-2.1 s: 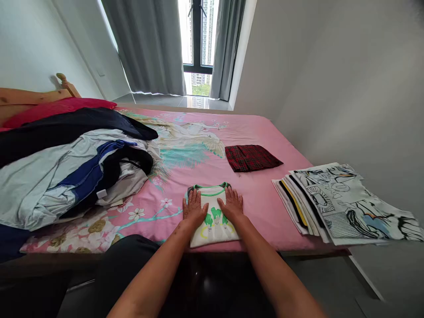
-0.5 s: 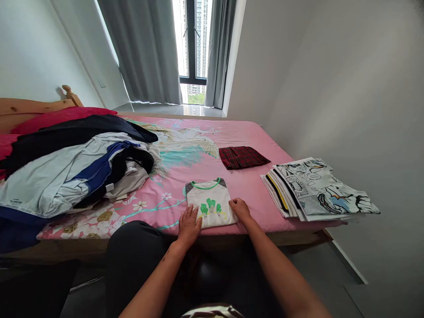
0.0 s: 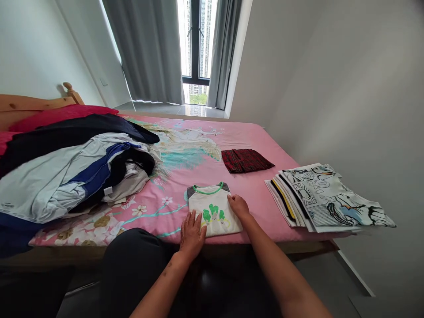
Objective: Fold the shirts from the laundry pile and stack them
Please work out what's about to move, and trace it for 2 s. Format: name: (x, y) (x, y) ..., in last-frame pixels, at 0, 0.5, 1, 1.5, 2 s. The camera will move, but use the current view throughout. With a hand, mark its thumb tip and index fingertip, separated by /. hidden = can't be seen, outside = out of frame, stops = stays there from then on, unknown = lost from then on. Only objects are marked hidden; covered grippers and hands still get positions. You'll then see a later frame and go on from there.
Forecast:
left hand: (204, 226)/(202, 214) (204, 224)/(204, 212) (213, 228)/(212, 212) (218, 253)/(218, 249) (224, 238)/(225, 237)
right hand: (229, 196)/(230, 201) (233, 204)/(236, 207) (223, 221)/(221, 209) (236, 241)/(228, 226) (236, 228)/(229, 220)

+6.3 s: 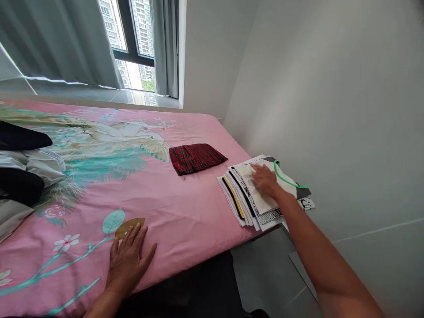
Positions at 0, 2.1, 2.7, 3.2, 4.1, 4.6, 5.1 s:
white T-shirt with blue side panels: hidden outside outside outside outside (84, 313) (93, 283)
left hand: (152, 244)/(147, 226) (132, 260)/(131, 241) unknown

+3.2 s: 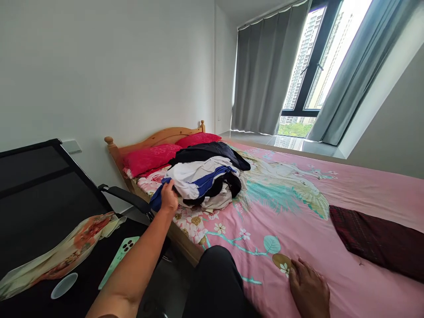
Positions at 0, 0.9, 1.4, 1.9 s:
white T-shirt with blue side panels: (199, 175) (271, 309) (274, 288) (276, 271)
left hand: (176, 178)/(178, 179) outside unknown
right hand: (294, 271)/(292, 262) outside/(301, 307) outside outside

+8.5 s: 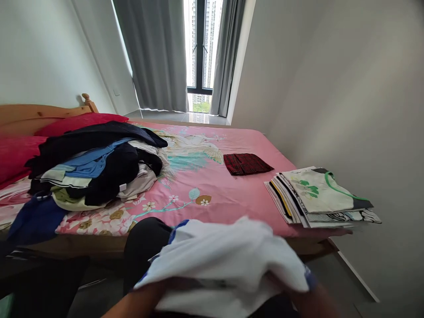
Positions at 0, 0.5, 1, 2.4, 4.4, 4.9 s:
white T-shirt with blue side panels: hidden (211, 204) (210, 201) (207, 200) (218, 149) (199, 184)

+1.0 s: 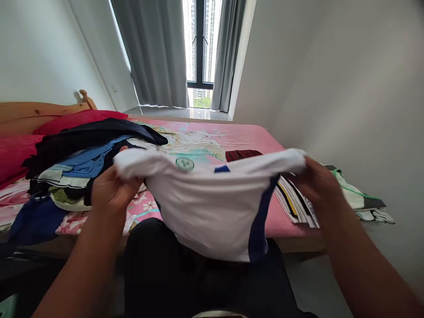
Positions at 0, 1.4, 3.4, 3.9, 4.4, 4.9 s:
white T-shirt with blue side panels: (212, 203) (209, 201) (220, 148) (200, 185) (200, 173) (199, 172)
right hand: (300, 158)/(296, 154) (273, 208)/(277, 206) unknown

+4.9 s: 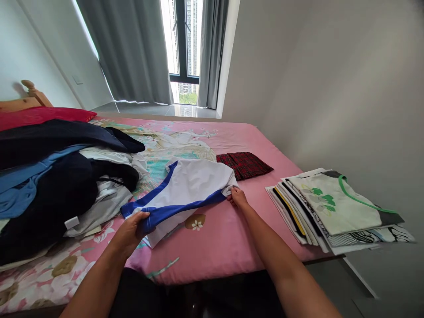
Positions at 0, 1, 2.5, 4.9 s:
white T-shirt with blue side panels: (185, 189) (191, 197) (189, 199) (206, 205)
left hand: (150, 214)/(149, 212) (141, 220)/(139, 222) (147, 224)/(141, 233) (6, 112)/(56, 121)
right hand: (230, 186)/(229, 190) (240, 221)/(236, 225) (263, 212)/(261, 210) outside

